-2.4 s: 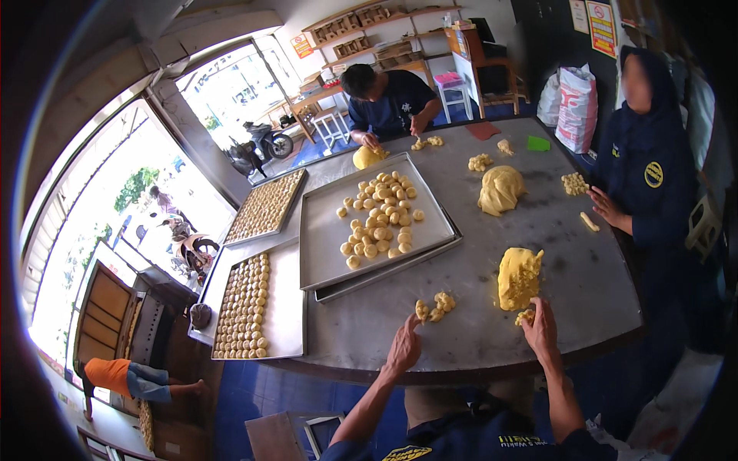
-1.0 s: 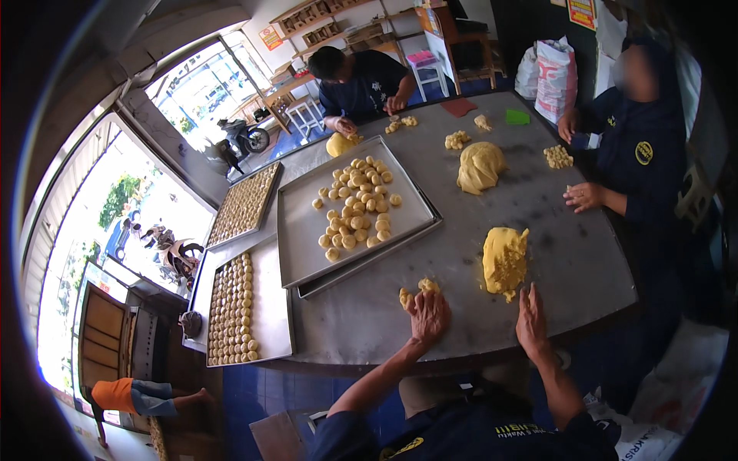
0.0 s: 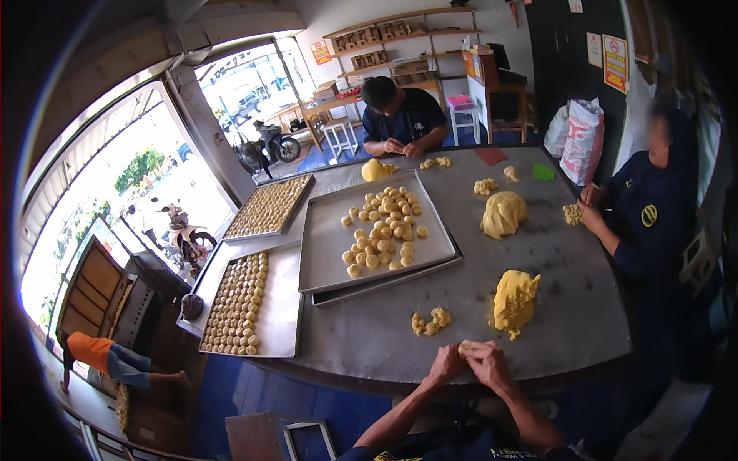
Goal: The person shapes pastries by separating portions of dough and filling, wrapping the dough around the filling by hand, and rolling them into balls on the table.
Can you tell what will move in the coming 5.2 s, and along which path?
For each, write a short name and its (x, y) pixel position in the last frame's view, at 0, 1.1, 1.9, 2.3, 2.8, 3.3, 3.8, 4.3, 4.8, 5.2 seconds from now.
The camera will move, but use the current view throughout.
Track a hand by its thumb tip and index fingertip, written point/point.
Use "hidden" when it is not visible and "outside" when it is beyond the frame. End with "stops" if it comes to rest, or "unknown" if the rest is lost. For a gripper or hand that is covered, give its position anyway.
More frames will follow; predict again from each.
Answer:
small pastry dough piece: (465, 348) (461, 348) (444, 348) (447, 353) (413, 301) hidden hidden hidden hidden hidden
small pastry dough piece: hidden hidden hidden hidden hidden (422, 329) (420, 329) (432, 339) (444, 349) (454, 357)
left hand: (468, 350)/(464, 346) (464, 340)/(468, 351) (446, 349)/(445, 341) (450, 316)/(445, 314) (414, 316)/(405, 300) (425, 329)/(417, 322) (416, 323)/(419, 323) (418, 345)/(423, 329) (469, 343)/(464, 333) (469, 324)/(463, 311)
right hand: (470, 353)/(465, 343) (516, 331)/(540, 299) (523, 335)/(525, 328) (514, 339)/(513, 330) (522, 335)/(529, 327) (530, 339)/(537, 321) (517, 345)/(515, 327) (525, 336)/(522, 323) (522, 336)/(520, 328) (532, 343)/(534, 323)

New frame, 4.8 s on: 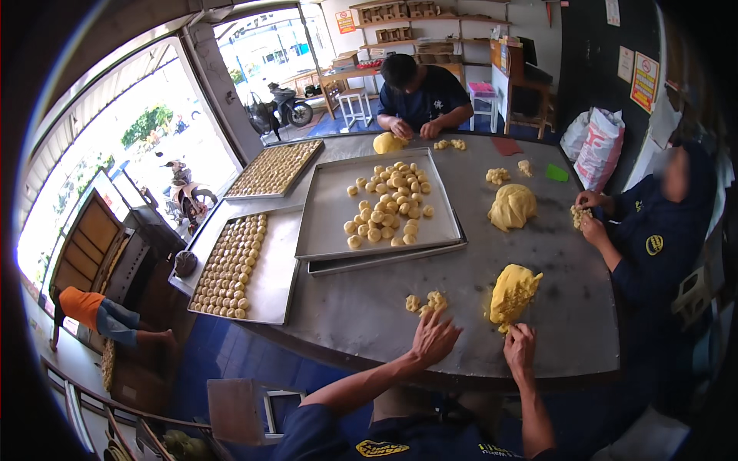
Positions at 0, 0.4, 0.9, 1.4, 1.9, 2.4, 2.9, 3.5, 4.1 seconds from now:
small pastry dough piece: (433, 335) (442, 344) (456, 342) (472, 338) (458, 340) (465, 337) (436, 327) (442, 342) (443, 341)
portion of yellow filling: (505, 328) (520, 335) (511, 341) hidden hidden hidden hidden hidden hidden
left hand: (459, 331)/(454, 321) (460, 312)/(456, 297) (443, 344)/(442, 329) (467, 328)/(469, 326) (460, 343)/(456, 335) (468, 345)/(463, 335) (439, 321)/(443, 323) (441, 338)/(443, 330) (440, 343)/(443, 331)
right hand: (512, 331)/(512, 322) (521, 339)/(526, 320) (514, 346)/(510, 336) (477, 337)/(479, 325) (461, 343)/(461, 333) (461, 337)/(463, 324) (504, 334)/(503, 323) (495, 328)/(511, 308) (495, 322)/(518, 299)

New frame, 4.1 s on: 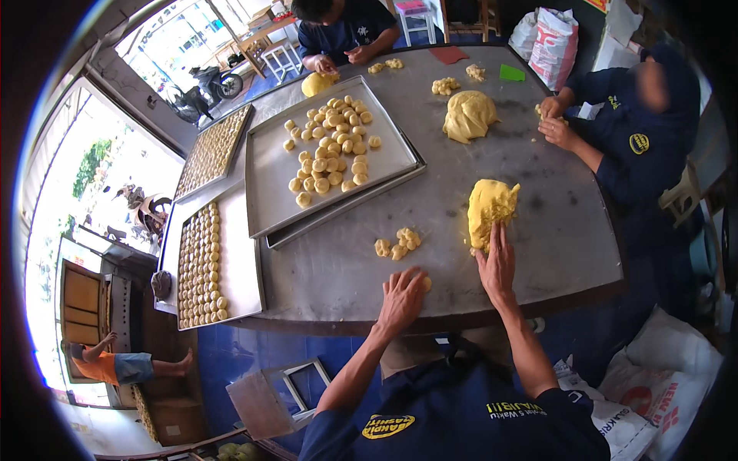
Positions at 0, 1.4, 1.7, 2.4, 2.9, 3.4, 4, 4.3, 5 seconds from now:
small pastry dough piece: hidden (386, 251) (405, 274) hidden hidden (420, 278) (410, 278) (430, 275) (436, 284)
portion of yellow filling: hidden hidden hidden hidden hidden hidden hidden (505, 260) (438, 278)
left hand: (424, 285)/(423, 271) (386, 261)/(386, 251) (404, 281)/(404, 262) (440, 250)/(428, 232) (430, 246)/(424, 234) (417, 278)/(414, 270) (406, 273)/(404, 270) (422, 266)/(427, 265) (446, 279)/(438, 276)
right hand: (478, 247)/(497, 219) (503, 254)/(504, 233) (503, 253)/(509, 226) (506, 256)/(505, 233) (505, 253)/(504, 237) (511, 265)/(515, 242) (516, 220)/(512, 214) (507, 268)/(506, 250) (441, 283)/(437, 277)

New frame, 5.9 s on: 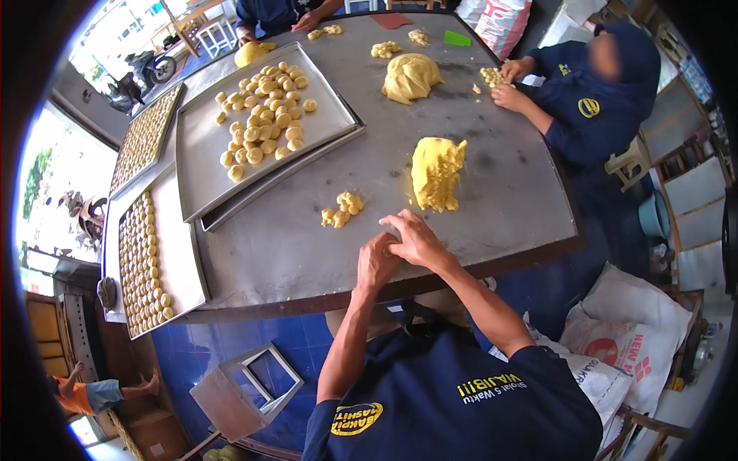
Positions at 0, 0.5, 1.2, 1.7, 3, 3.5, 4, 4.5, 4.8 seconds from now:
small pastry dough piece: (387, 245) (386, 243) hidden hidden (316, 169) hidden hidden hidden hidden
small pastry dough piece: hidden hidden hidden hidden hidden (338, 213) (340, 214) (352, 230) (360, 239)
left hand: (400, 246)/(397, 239) (404, 242)/(391, 238) (405, 239)/(398, 240) (388, 236)/(390, 232) (322, 213)/(317, 189) (332, 202)/(333, 201) (335, 199)/(331, 199) (372, 243)/(365, 231) (376, 217)/(369, 204)
right hand: (389, 243)/(382, 219) (457, 207)/(454, 198) (425, 201)/(430, 165) (446, 184)/(452, 176) (453, 206)/(454, 189) (451, 207)/(446, 191) (449, 217)/(447, 197) (466, 210)/(465, 189) (458, 215)/(458, 199)

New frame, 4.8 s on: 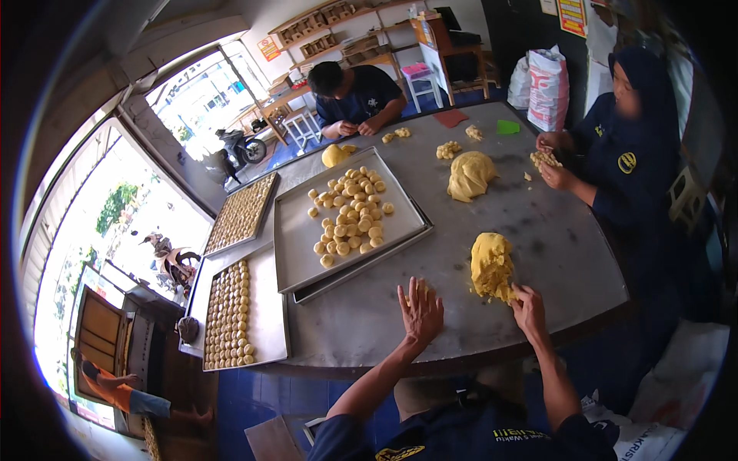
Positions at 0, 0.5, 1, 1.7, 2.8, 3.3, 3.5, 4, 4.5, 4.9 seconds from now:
small pastry dough piece: (427, 321) (437, 334) (442, 324) (468, 318) hidden hidden (439, 326) (439, 329) (380, 245) hidden
portion of yellow filling: hidden hidden hidden hidden hidden (490, 298) (505, 307) (503, 296) hidden hidden
left hand: (442, 302)/(435, 291) (445, 294)/(439, 288) (440, 325)/(440, 313) (455, 310)/(463, 307) (450, 313)/(457, 325) (451, 324)/(450, 318) (439, 324)/(441, 317) (441, 287)/(435, 286) (393, 295)/(385, 273) (386, 294)/(384, 290)
right hand: (513, 297)/(513, 283) (528, 292)/(528, 276) (526, 295)/(520, 285) (472, 322)/(468, 312) (507, 288)/(506, 277) (499, 301)/(495, 291) (515, 305)/(508, 299) (504, 294)/(511, 274) (507, 298)/(507, 283) (505, 302)/(505, 286)

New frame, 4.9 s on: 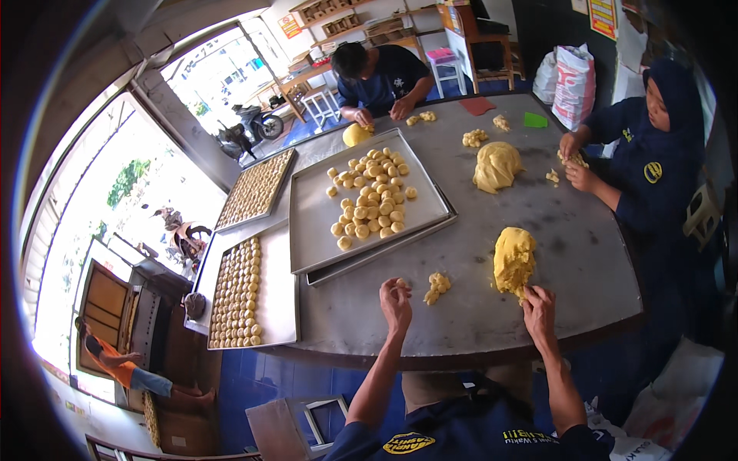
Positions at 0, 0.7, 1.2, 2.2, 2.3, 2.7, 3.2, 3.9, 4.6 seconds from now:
small pastry dough piece: hidden (455, 326) (461, 324) (474, 319) (465, 324) (467, 329) (470, 320) (474, 334) (460, 317)
left hand: (405, 282)/(403, 278) (471, 292)/(465, 276) (466, 301)/(463, 291) (471, 314)/(472, 318) (476, 327)/(471, 320) (477, 329)/(474, 321) (486, 319)/(475, 313) (485, 332)/(482, 324) (458, 305)/(464, 309)
right hand: (525, 301)/(526, 285) (539, 303)/(540, 285) (545, 296)/(541, 282) (485, 322)/(479, 310) (470, 332)/(465, 319) (471, 329)/(468, 309) (536, 294)/(534, 287) (481, 327)/(482, 307) (517, 290)/(519, 275)

